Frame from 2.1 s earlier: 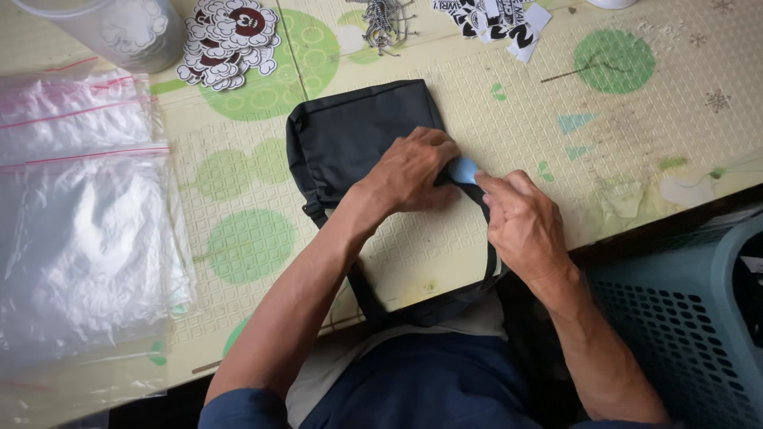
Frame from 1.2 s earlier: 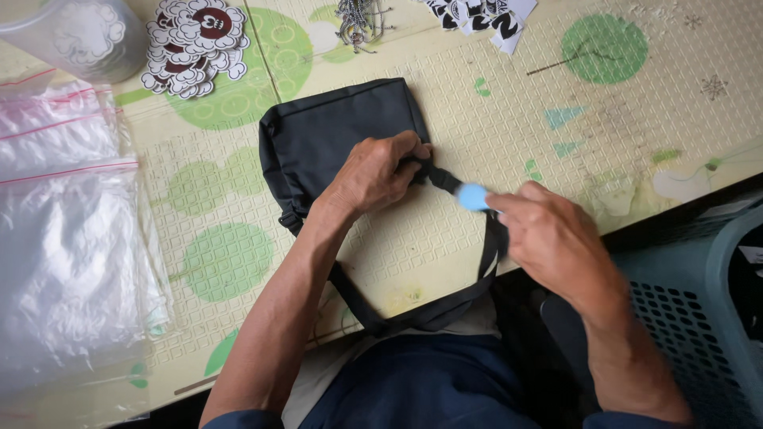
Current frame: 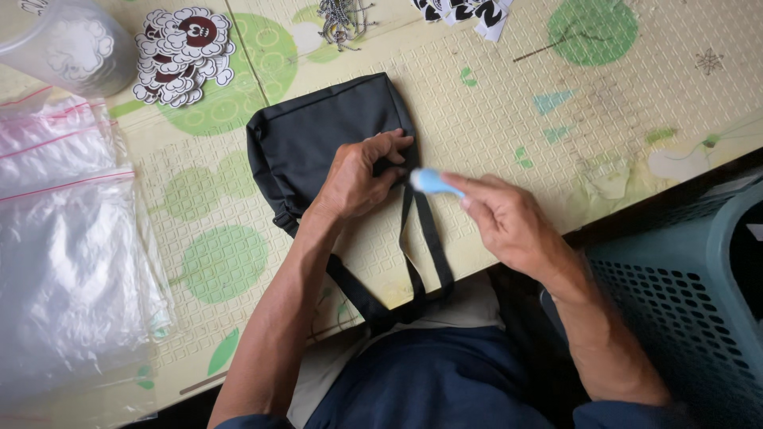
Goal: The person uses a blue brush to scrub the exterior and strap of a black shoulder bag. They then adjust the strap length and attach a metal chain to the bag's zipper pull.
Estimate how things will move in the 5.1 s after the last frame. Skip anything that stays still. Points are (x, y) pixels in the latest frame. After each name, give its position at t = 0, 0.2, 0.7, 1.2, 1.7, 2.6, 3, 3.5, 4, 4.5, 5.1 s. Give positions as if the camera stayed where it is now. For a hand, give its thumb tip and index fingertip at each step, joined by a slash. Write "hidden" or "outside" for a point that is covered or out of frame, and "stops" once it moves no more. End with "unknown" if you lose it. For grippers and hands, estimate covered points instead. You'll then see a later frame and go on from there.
black shoulder bag: (331, 145) (330, 143) (330, 142) (321, 151) (317, 152) (310, 154) (315, 150) (322, 133) (324, 132) (315, 138) (331, 131)
light blue brush: (453, 191) (432, 210) (428, 330) (395, 186) (374, 182) (282, 276) (295, 232) (300, 213) (307, 281) (318, 283) (355, 156)
left hand: (400, 174)/(400, 163) (398, 173)/(398, 163) (393, 174)/(395, 164) (354, 209)/(334, 157) (252, 225)/(265, 202) (247, 246)/(243, 218) (259, 256)/(249, 236) (276, 227)/(267, 221) (275, 228)/(268, 224) (256, 216)/(252, 212) (311, 188)/(287, 187)
right hand: (466, 201)/(437, 174) (444, 226)/(408, 203) (437, 335)/(400, 333) (400, 205)/(379, 174) (381, 191)/(362, 177) (278, 274)/(247, 270) (301, 235)/(276, 224) (304, 218)/(274, 204) (303, 283)/(279, 281) (325, 284)/(297, 281) (352, 160)/(333, 147)

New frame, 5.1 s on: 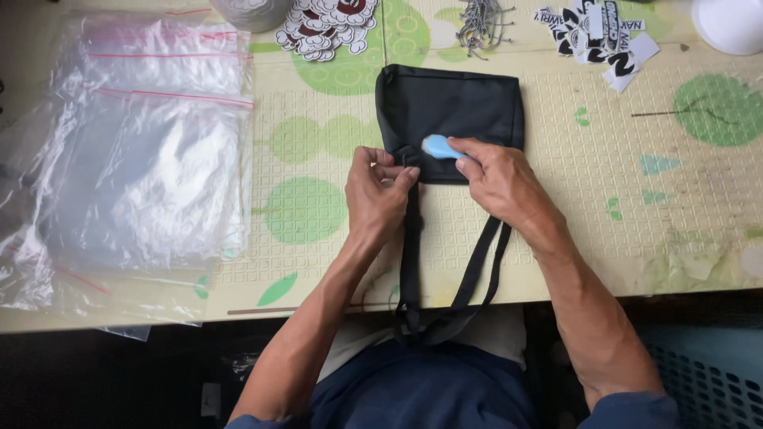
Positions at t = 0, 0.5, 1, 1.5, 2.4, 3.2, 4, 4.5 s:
light blue brush: (464, 154) (452, 164) (438, 147) (443, 161) (457, 225) (455, 224) (443, 276) (469, 149)
left hand: (412, 169)/(389, 162) (408, 176)/(384, 158) (404, 175)/(393, 159) (402, 171)/(391, 159) (406, 178)/(402, 172) (419, 231)/(417, 197) (416, 233)/(425, 194) (396, 147)/(372, 151)
right hand: (460, 156)/(445, 139) (455, 165)/(430, 150) (439, 151)/(419, 135) (441, 167)/(423, 148) (459, 221)/(441, 214) (466, 227)/(440, 206) (446, 276)/(418, 260) (468, 158)/(450, 135)

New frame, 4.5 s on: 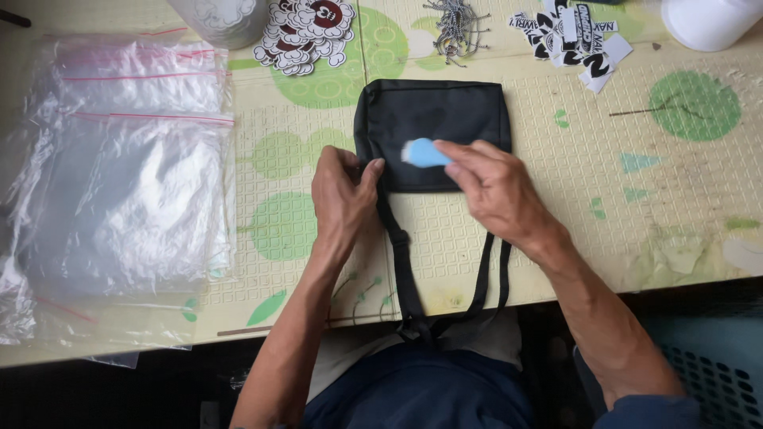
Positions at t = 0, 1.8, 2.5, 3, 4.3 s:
light blue brush: (451, 160) (429, 72) (499, 148) (438, 186) (571, 137)
left hand: (379, 161)/(355, 165) (420, 126)/(403, 90) (412, 118)/(406, 93) (374, 104)/(396, 87) (515, 152)/(496, 138)
right hand: (451, 168)/(431, 147) (436, 55)/(446, 40) (508, 167)/(485, 164) (438, 171)/(413, 173) (575, 137)/(566, 116)

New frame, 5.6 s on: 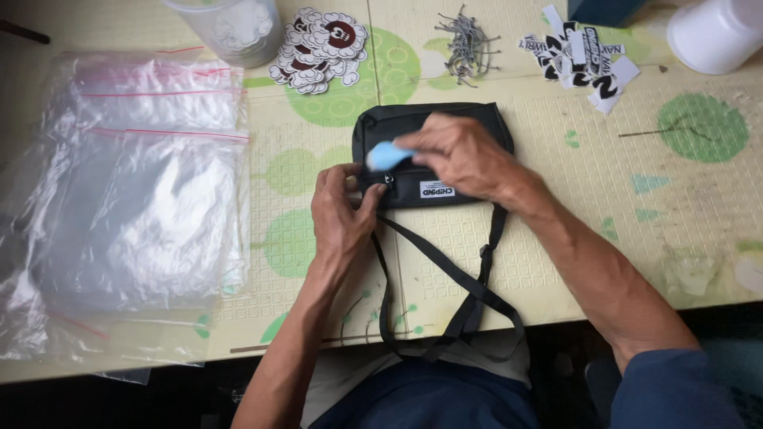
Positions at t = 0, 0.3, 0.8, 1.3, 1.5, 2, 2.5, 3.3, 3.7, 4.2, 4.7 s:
light blue brush: (411, 151) (401, 119) (525, 84) (473, 196) (469, 106) (402, 167) (493, 146) (453, 190) (508, 215) (530, 195) (551, 191)
left hand: (379, 186)/(357, 169) (381, 189)/(363, 173) (408, 195)/(367, 179) (413, 200)/(365, 173) (412, 201)/(364, 173) (415, 212)/(364, 172) (405, 214)/(365, 171) (400, 203)/(362, 176) (403, 202)/(365, 177) (402, 199)/(366, 175) (460, 198)/(458, 172)
right hand: (422, 148)/(405, 142) (404, 124)/(389, 118) (529, 90)/(522, 83) (475, 174)/(454, 172) (460, 129)/(444, 120) (407, 173)/(389, 173) (502, 152)/(484, 138) (453, 195)/(441, 192) (507, 221)/(491, 211) (511, 210)/(532, 210) (540, 204)/(549, 207)

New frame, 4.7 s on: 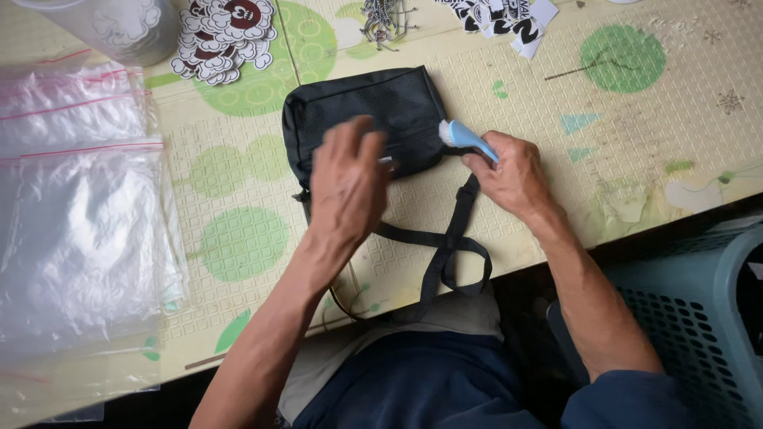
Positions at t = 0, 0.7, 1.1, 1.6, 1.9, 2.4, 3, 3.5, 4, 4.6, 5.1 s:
light blue brush: (479, 144) (465, 144) (456, 150) (314, 63) (357, 51) (355, 50) (320, 78) (454, 23) (443, 31) (476, 136) (387, 171)
left hand: (386, 167)/(378, 140) (430, 137)/(437, 124) (445, 201)/(426, 132) (407, 197)/(373, 141) (328, 117)/(292, 85) (328, 129)/(318, 99) (333, 135)/(319, 108) (401, 96)/(386, 55) (421, 74)/(398, 66) (408, 73)/(404, 69) (410, 88)/(399, 74)
right hand: (471, 158)/(480, 160) (468, 156)/(457, 142) (460, 161)/(438, 135) (310, 70)/(296, 64) (358, 59)/(346, 35) (356, 58)/(344, 37) (326, 70)/(314, 65) (452, 35)/(442, 14) (441, 42)/(431, 24) (482, 143)/(461, 139) (390, 178)/(383, 168)

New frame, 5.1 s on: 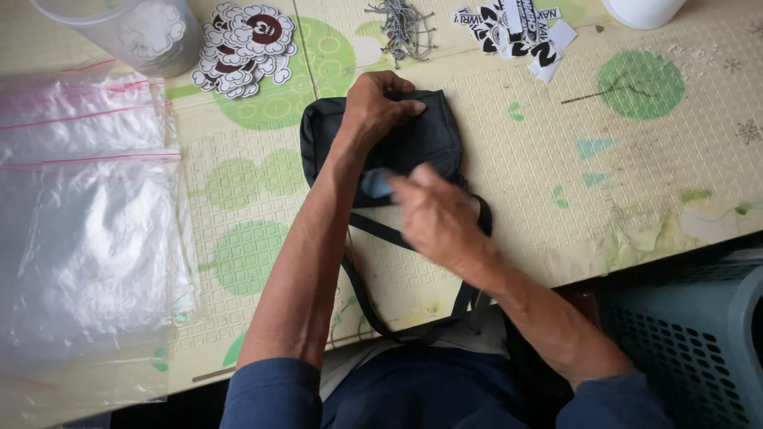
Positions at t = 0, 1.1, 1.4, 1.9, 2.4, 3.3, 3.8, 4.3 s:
light blue brush: (399, 192) (355, 213) (462, 190) (460, 198) (343, 306) (531, 170) stops
left hand: (423, 107)/(413, 92) (361, 167)/(359, 176) (370, 171)/(365, 179) (368, 165)/(364, 177) (364, 164)/(362, 177) (344, 152)/(364, 173) (303, 150)/(335, 164) (333, 179)/(338, 165)
right hand: (402, 197)/(395, 187) (368, 227)/(356, 205) (467, 211)/(457, 185) (457, 211)/(450, 188) (357, 304)/(336, 293) (521, 179)/(535, 156) (332, 231)/(341, 227) (331, 216)/(334, 215)

